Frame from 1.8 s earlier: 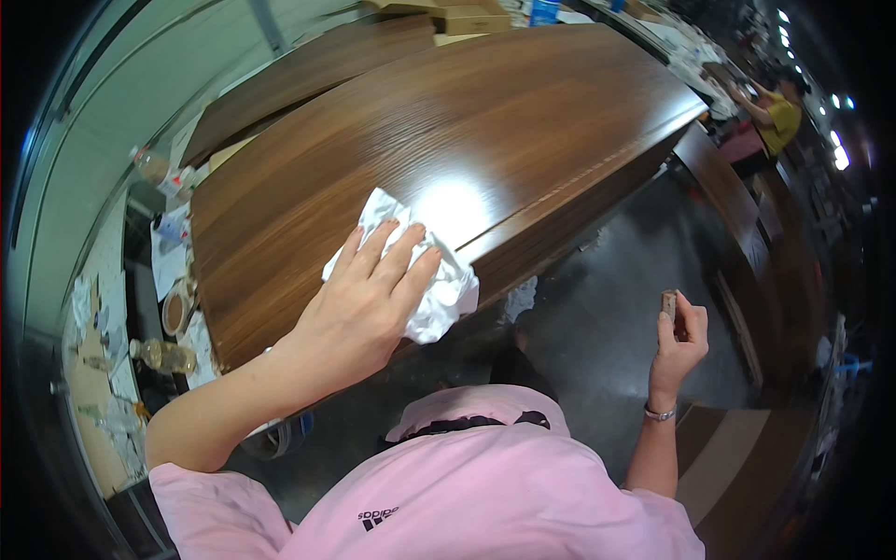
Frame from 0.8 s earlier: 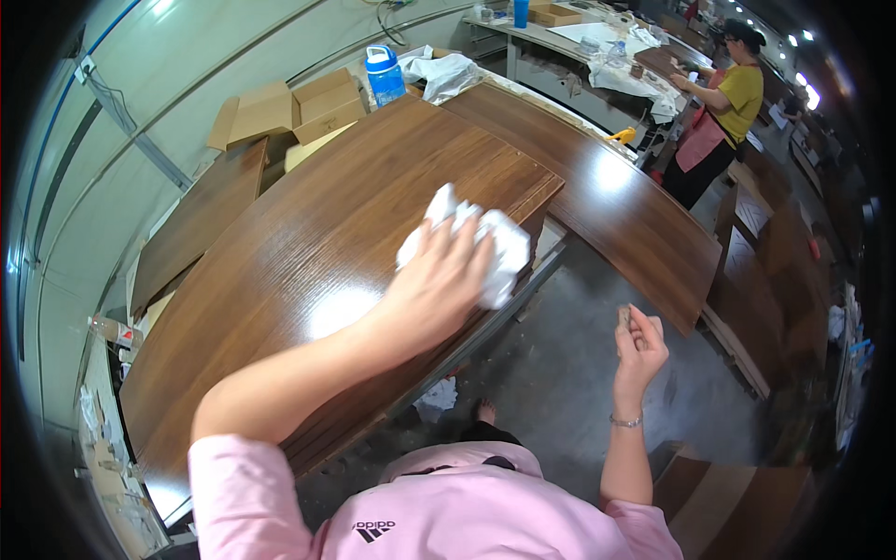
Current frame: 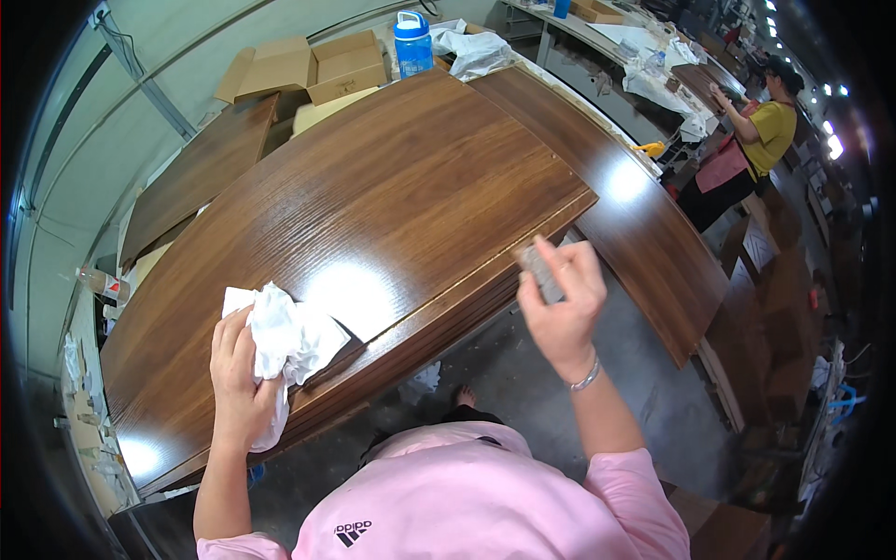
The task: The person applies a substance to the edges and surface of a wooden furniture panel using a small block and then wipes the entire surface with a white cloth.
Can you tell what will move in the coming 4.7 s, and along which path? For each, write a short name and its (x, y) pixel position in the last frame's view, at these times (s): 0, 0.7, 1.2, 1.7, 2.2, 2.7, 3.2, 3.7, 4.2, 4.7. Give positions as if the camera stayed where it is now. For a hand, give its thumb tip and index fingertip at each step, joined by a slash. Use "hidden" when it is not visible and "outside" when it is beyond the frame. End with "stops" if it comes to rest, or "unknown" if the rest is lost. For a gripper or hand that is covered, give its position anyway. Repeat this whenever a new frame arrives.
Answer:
white cloth: (287, 347) (293, 341) (382, 323) (289, 322) (372, 317) (405, 291) (361, 330) (345, 336) (348, 334) (210, 428)
small brown block: (540, 273) (471, 324) (533, 230) (342, 384) (205, 454) (290, 427) (206, 474) (164, 495) (151, 483) (148, 495)
left hand: (273, 368)/(261, 325) (280, 360)/(263, 314) (369, 362)/(384, 315) (313, 411)/(311, 383) (205, 468)/(198, 447) (303, 439)/(294, 414) (224, 476)/(210, 460) (172, 498)/(156, 488) (161, 494)/(145, 484) (157, 506)/(145, 495)
right hand: (524, 281)/(530, 243) (469, 333)/(464, 296) (536, 250)/(533, 213) (388, 413)/(315, 369) (402, 347)/(367, 342) (414, 215)/(381, 167) (381, 327)/(344, 276) (372, 337)/(327, 290) (375, 340)/(329, 290) (245, 443)/(203, 422)

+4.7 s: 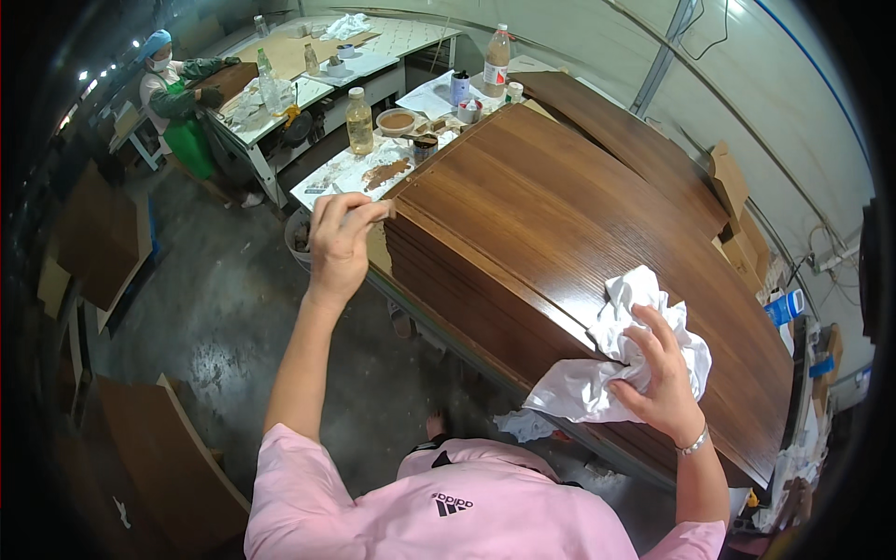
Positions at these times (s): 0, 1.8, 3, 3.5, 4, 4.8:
white cloth: (627, 353) (643, 280) (570, 238) (702, 414) (706, 424) (703, 534)
small brown block: (384, 211) (457, 250) (420, 247) (408, 243) (696, 337) (741, 467)
left hand: (365, 224)/(386, 208) (443, 270)/(464, 244) (399, 268)/(412, 243) (396, 257)/(404, 223) (683, 342)/(706, 333) (727, 467)/(743, 474)
right hand: (616, 389)/(628, 342) (660, 299)/(664, 274) (590, 269)/(593, 240) (686, 440)/(698, 419) (679, 448)/(693, 428) (688, 546)/(704, 544)

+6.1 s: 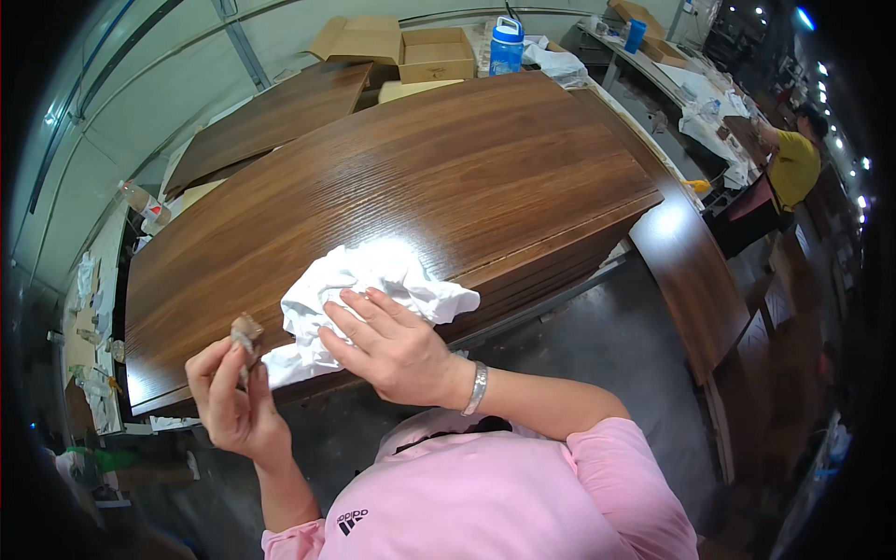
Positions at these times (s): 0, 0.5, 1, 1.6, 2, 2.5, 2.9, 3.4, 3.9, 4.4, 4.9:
white cloth: (361, 297) (433, 261) (514, 204) (593, 144) (602, 145) (633, 142) (372, 197) (464, 123) (453, 146) (372, 296) (584, 185)
small brown block: (246, 343) (224, 276) (232, 292) (242, 289) (243, 293) (239, 294) (236, 303) (234, 300) (226, 283) (196, 290) (254, 334)
left hand: (259, 362)/(240, 345) (225, 298)/(215, 275) (232, 309)/(224, 289) (241, 306)/(233, 284) (246, 310)/(237, 292) (243, 313)/(235, 292) (236, 318)/(228, 300) (236, 313)/(230, 296) (233, 302)/(231, 288) (202, 316)/(189, 297) (269, 359)/(249, 342)
right hand: (367, 347)/(339, 330) (419, 316)/(404, 286) (523, 258)/(521, 230) (606, 138)/(597, 127) (570, 155)/(572, 142) (628, 136)/(633, 130) (388, 171)/(372, 143) (459, 136)/(469, 119) (442, 163)/(452, 144) (404, 345)/(378, 296) (603, 197)/(592, 157)

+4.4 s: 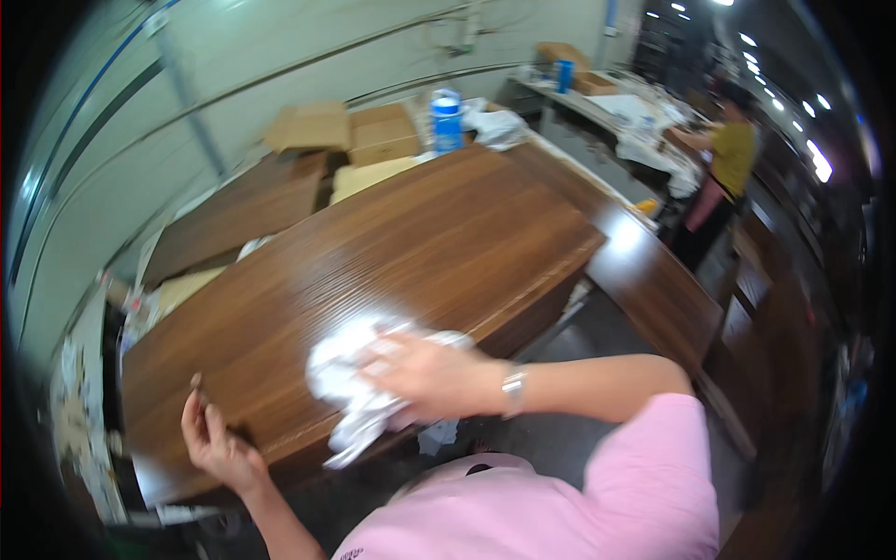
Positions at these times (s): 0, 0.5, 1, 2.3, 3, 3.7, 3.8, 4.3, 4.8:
white cloth: (364, 378) (534, 244) (350, 375) (273, 403) (254, 409) (310, 393) (312, 392) (172, 385) (158, 351)
small brown block: (197, 386) (266, 422) (166, 488) (143, 417) (128, 341) (150, 422) (164, 445) (157, 454) (149, 465)
left hand: (208, 410)/(192, 393) (280, 445)/(261, 431) (176, 501)/(158, 492) (145, 431)/(137, 418) (135, 349)/(132, 337) (148, 430)/(144, 427) (163, 453)/(159, 450) (127, 441)/(105, 391) (157, 357)/(163, 334)
right hand: (400, 416)/(370, 377) (553, 251)/(537, 218) (384, 370)/(335, 351) (292, 416)/(266, 383) (263, 427)/(249, 393) (322, 415)/(304, 369) (323, 414)/(305, 368) (170, 391)/(167, 364) (201, 418)/(200, 379)

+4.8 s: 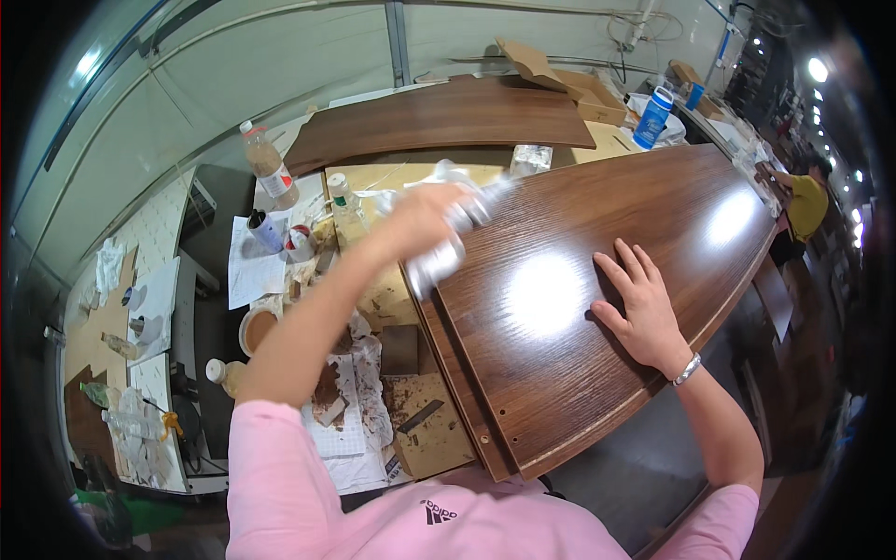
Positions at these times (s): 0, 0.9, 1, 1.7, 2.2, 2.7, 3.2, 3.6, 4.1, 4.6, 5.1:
white cloth: (451, 224) (407, 215) (415, 201) (624, 255) (611, 263) stops
thin dark metal blade: (419, 417) (419, 417) (419, 417) (429, 409) (425, 334) (420, 215) (420, 212) (446, 214) (453, 205) stops
left hand: (451, 233)/(474, 203) (420, 215)/(421, 210) (423, 182)/(417, 171) (423, 420)/(423, 412) (374, 333)/(374, 321) (396, 229)/(417, 212) (393, 226)/(420, 208) (419, 227)/(448, 210) (428, 212)/(453, 204) (427, 207)/(454, 197) (419, 204)/(449, 195)
right hand: (593, 307)/(603, 258) (591, 309)/(599, 263) (592, 305)/(600, 260) (651, 259)/(640, 232) (642, 264)/(634, 245) (637, 266)/(628, 246) stops

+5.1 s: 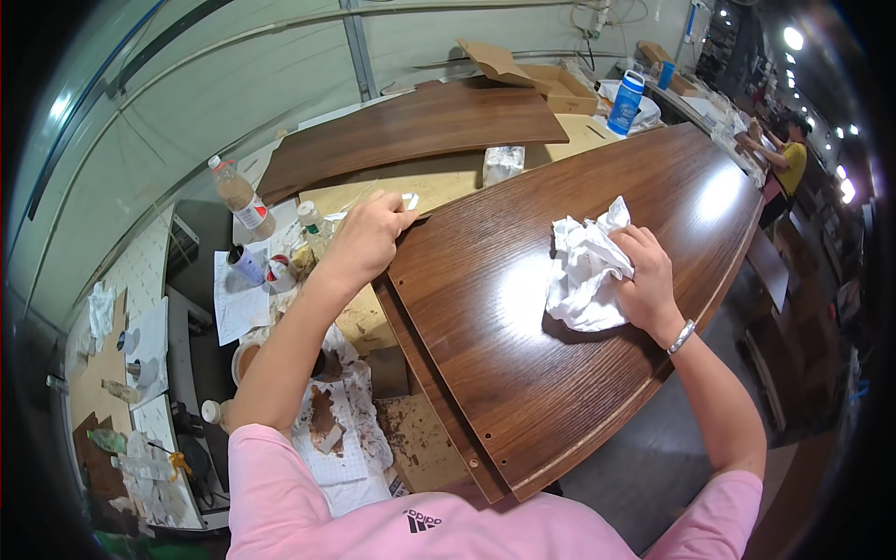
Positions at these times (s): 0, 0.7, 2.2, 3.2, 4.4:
white cloth: (588, 269) (605, 260) (364, 199) (386, 263) (571, 175)
thin dark metal blade: (417, 221) (329, 352) (396, 447) (396, 447) hidden
left hand: (388, 226)/(418, 213) (326, 363)/(327, 351) (341, 219)/(337, 199) (399, 303)/(380, 241) (444, 326)/(420, 282)
right hand: (616, 266)/(609, 249) (630, 258)/(619, 233) (579, 372)/(582, 313) (578, 386)/(584, 322) (578, 191)/(572, 173)

